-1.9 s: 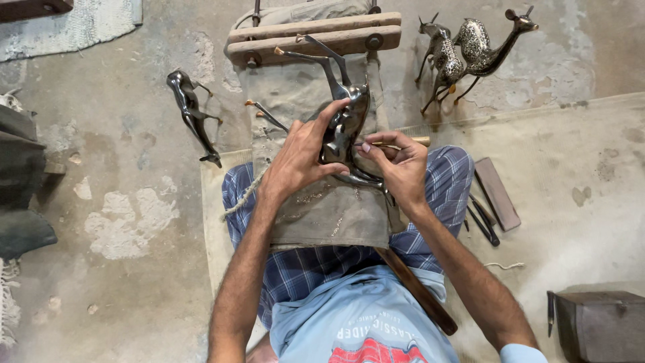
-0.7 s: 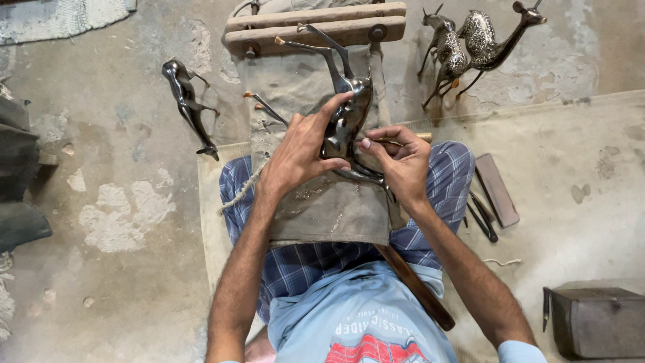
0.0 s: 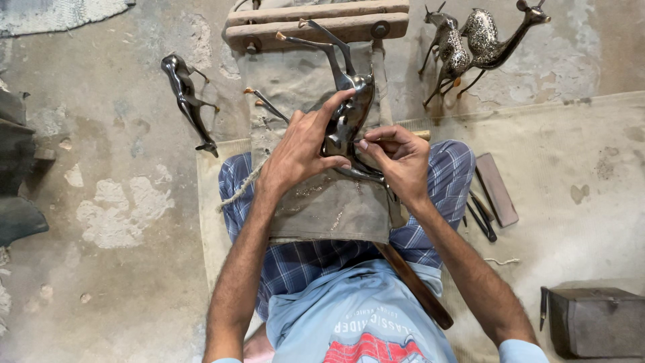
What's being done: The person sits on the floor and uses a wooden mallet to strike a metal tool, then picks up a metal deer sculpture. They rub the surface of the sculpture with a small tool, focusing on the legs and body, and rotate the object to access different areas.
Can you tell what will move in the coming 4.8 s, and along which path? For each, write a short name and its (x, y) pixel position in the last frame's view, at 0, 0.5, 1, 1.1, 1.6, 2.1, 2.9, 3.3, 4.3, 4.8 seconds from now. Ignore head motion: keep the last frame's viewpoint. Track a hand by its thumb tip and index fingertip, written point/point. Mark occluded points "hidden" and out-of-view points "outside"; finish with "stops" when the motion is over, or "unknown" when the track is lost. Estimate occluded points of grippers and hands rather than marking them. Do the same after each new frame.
large glossy dark metal deer sculpture: (349, 116) (349, 116) (349, 116) (348, 117) (343, 135) stops
small wooden-handled metal tool: (393, 138) (393, 138) (393, 143) (393, 145) (385, 153) (396, 137) (393, 139) (407, 128) (385, 157) (383, 158)
left hand: (348, 175)/(348, 90) (349, 174)/(349, 91) (350, 173)/(346, 88) (353, 172)/(339, 84) (360, 118)/(346, 74) (328, 98)/(336, 73) (317, 104)/(323, 65) (314, 105)/(321, 70) stops
right hand: (366, 143)/(368, 135) (366, 145)/(367, 137) (364, 150)/(366, 143) (364, 153)/(365, 147) (362, 163)/(362, 161) (363, 149)/(359, 145) (362, 150)/(360, 149) (376, 137)/(374, 131) (358, 155)/(360, 146) (356, 158)/(357, 152)

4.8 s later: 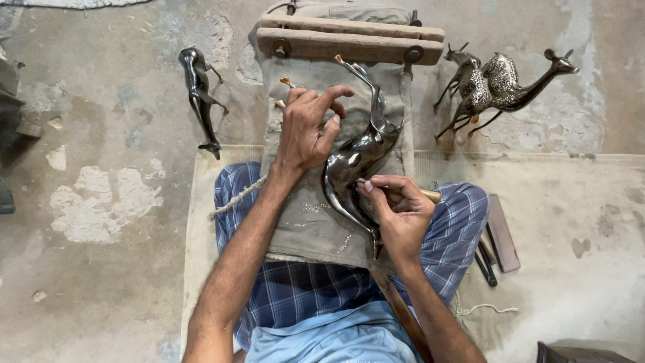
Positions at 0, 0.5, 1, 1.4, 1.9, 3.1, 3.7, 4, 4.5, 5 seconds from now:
right hand: (371, 185)/(373, 180) (369, 189)/(370, 184) (367, 192)/(369, 188) (366, 193)/(367, 188) (366, 197)/(366, 193) (376, 210)/(373, 208) (385, 222)/(381, 220) (380, 189)/(379, 180) (374, 185)/(376, 175) (372, 185)/(373, 178)

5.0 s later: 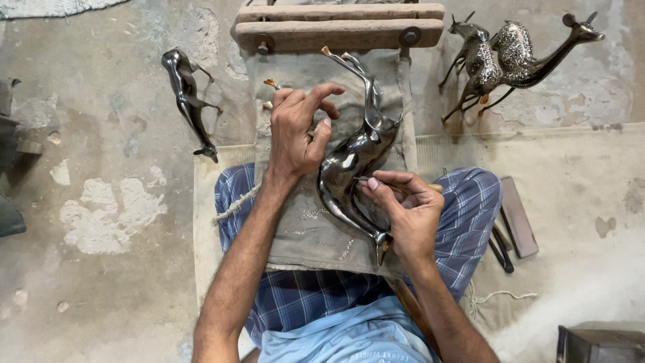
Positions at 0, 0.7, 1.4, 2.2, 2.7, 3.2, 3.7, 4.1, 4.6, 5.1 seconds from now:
right hand: (374, 183)/(375, 175) (371, 189)/(370, 180) (366, 195)/(366, 187) (366, 198)/(365, 191) (365, 203)/(364, 197) (364, 207)/(365, 199) (366, 208)/(365, 202) (368, 212)/(367, 205) (372, 216)/(371, 210) (375, 218)/(371, 211)

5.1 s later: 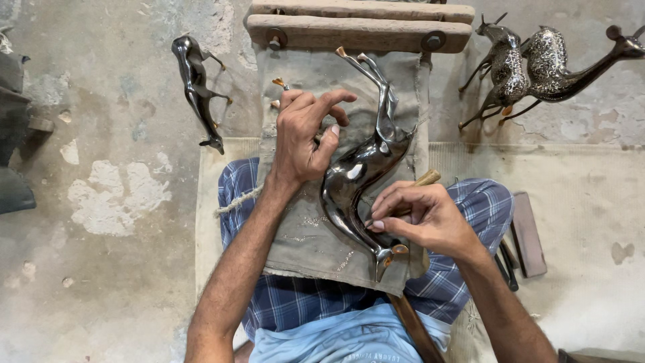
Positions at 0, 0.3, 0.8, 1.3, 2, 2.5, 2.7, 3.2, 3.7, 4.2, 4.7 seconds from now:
large glossy dark metal deer sculpture: (366, 162) (365, 163) (364, 164) (364, 165) (364, 163) (355, 171) (326, 173) (326, 181) stops
small wooden-handled metal tool: (404, 199) (403, 195) (403, 196) (409, 204) (436, 214) (489, 163) (429, 131) (480, 165) (468, 164) (461, 159) (463, 159)
left hand: (335, 135)/(351, 95) (335, 135)/(351, 96) (334, 136)/(350, 96) (336, 136)/(350, 96) (338, 129)/(343, 120) (327, 186)/(314, 207) (341, 221)/(313, 218) (338, 231)/(315, 217) stops
right hand: (381, 226)/(377, 218) (374, 221)/(374, 214) (375, 222)/(374, 217) (386, 233)/(382, 230) (409, 224)/(413, 217) (434, 178)/(442, 173) (391, 149)/(394, 141) (440, 187)/(428, 177) (426, 188)/(418, 175) stops

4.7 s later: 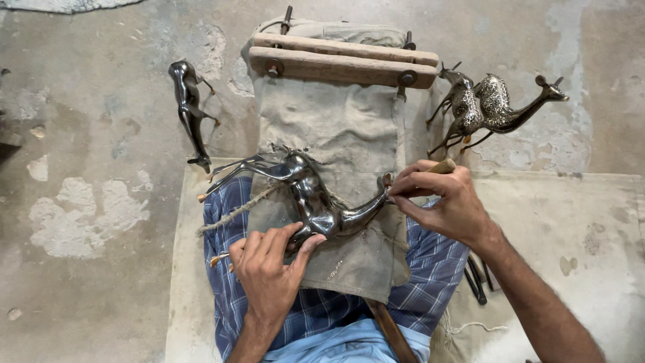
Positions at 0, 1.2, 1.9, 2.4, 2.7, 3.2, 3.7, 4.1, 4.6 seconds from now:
large glossy dark metal deer sculpture: (310, 196) (341, 210) (346, 237) (339, 245) (338, 248) (338, 246) (339, 247) stops
small wooden-handled metal tool: (425, 176) (447, 124) (424, 142) (400, 160) (389, 158) (384, 153) (385, 153) (383, 155) (381, 157)
left hand: (322, 242)/(298, 228) (285, 274)/(261, 248) (335, 302)/(329, 275) (332, 303)/(329, 279) (322, 288)/(329, 286) (323, 283)/(329, 283) (323, 284)/(329, 283) (322, 286)/(327, 285) (321, 287)/(327, 289)
right hand: (395, 201)/(391, 193) (413, 146)/(404, 134) (400, 149)/(413, 94) (372, 180)/(367, 162) (363, 173)/(357, 165) (359, 171)/(353, 163) (359, 172)/(353, 164) stops

